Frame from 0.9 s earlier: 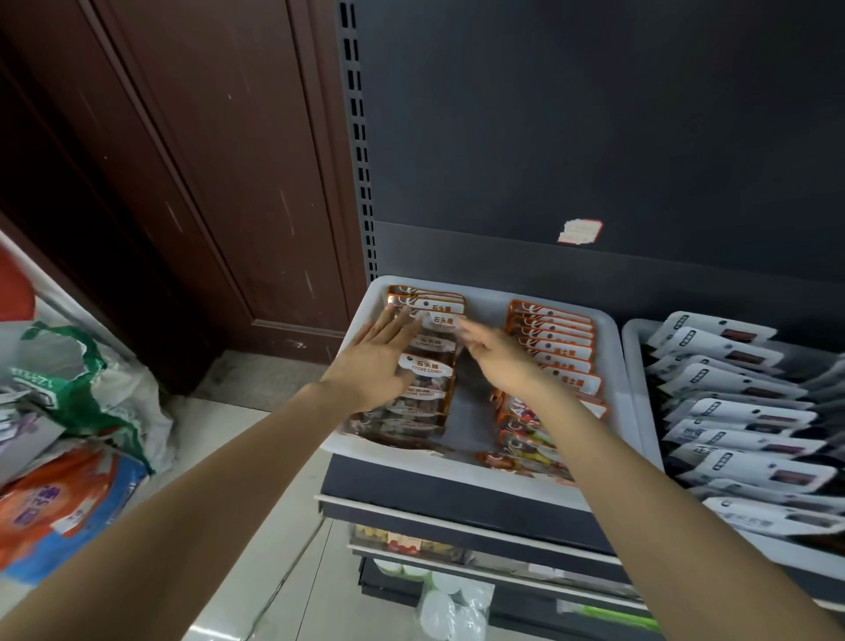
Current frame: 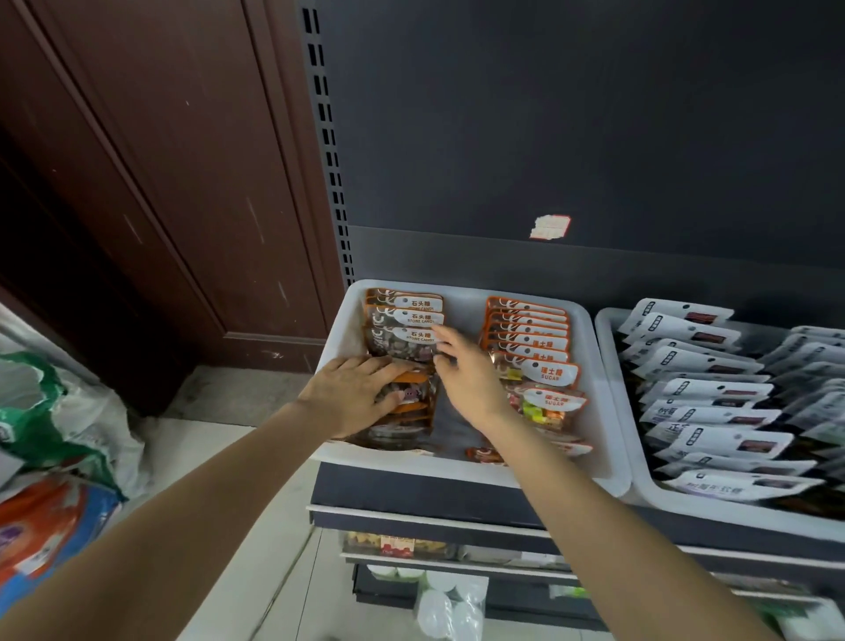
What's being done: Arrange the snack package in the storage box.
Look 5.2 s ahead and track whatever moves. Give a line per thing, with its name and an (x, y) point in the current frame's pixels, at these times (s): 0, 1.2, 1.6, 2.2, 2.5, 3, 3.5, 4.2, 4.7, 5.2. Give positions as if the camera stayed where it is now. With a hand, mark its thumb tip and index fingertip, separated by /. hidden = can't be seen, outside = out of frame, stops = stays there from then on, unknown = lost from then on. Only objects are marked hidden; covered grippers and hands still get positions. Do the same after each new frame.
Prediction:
brown MOSAIC snack packet: (409, 379) (418, 370) (445, 378) (467, 383) (466, 378) (408, 343) (399, 338) (404, 344) (400, 335) (411, 332)
brown snack packet with white label: hidden (398, 387) (390, 379) (399, 378) (399, 378) (399, 378) (399, 378) (399, 379) (397, 357) (406, 355)
left hand: (403, 389)/(413, 357) (365, 369)/(398, 346) (345, 355)/(381, 340) (403, 360)/(409, 342) (441, 348)/(436, 343) (371, 328)/(371, 313) (351, 319)/(367, 298) (378, 378)/(387, 368) (353, 332)/(372, 318) (389, 345)/(389, 302)
right hand: (439, 355)/(433, 324) (451, 361)/(447, 359) (463, 348)/(457, 340) (453, 333)/(449, 335) (442, 330)/(451, 324) (441, 323)/(437, 324) (427, 322)/(423, 313) (440, 339)/(431, 335) (430, 340)/(427, 330) (417, 334)/(442, 324)

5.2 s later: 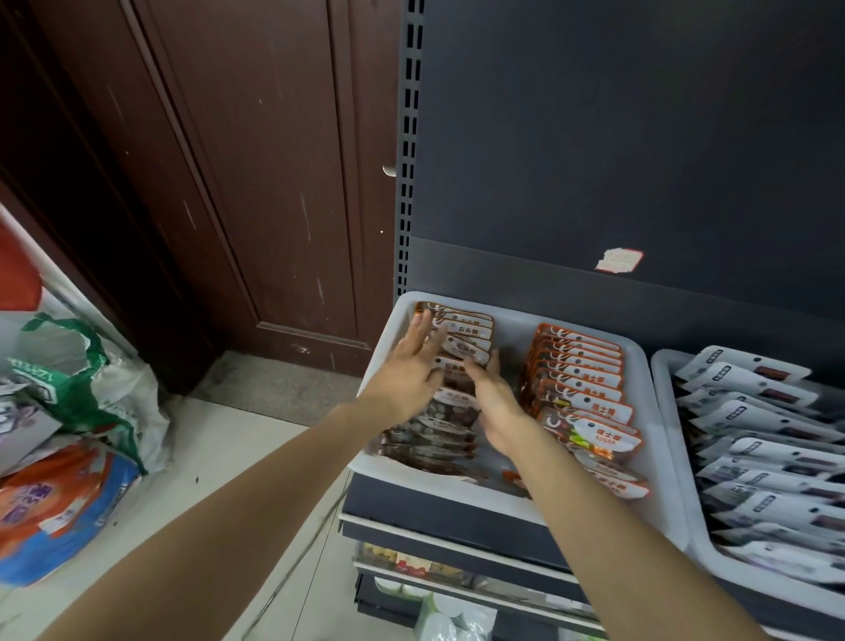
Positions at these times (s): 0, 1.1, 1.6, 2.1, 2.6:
left hand: (439, 362)/(443, 317) (439, 337)/(435, 302) (438, 403)/(436, 357) (428, 384)/(433, 343) (440, 349)/(441, 312)
right hand: (468, 354)/(491, 345) (482, 340)/(492, 342) (472, 401)/(494, 384) (462, 380)/(492, 374) (452, 350)/(481, 325)

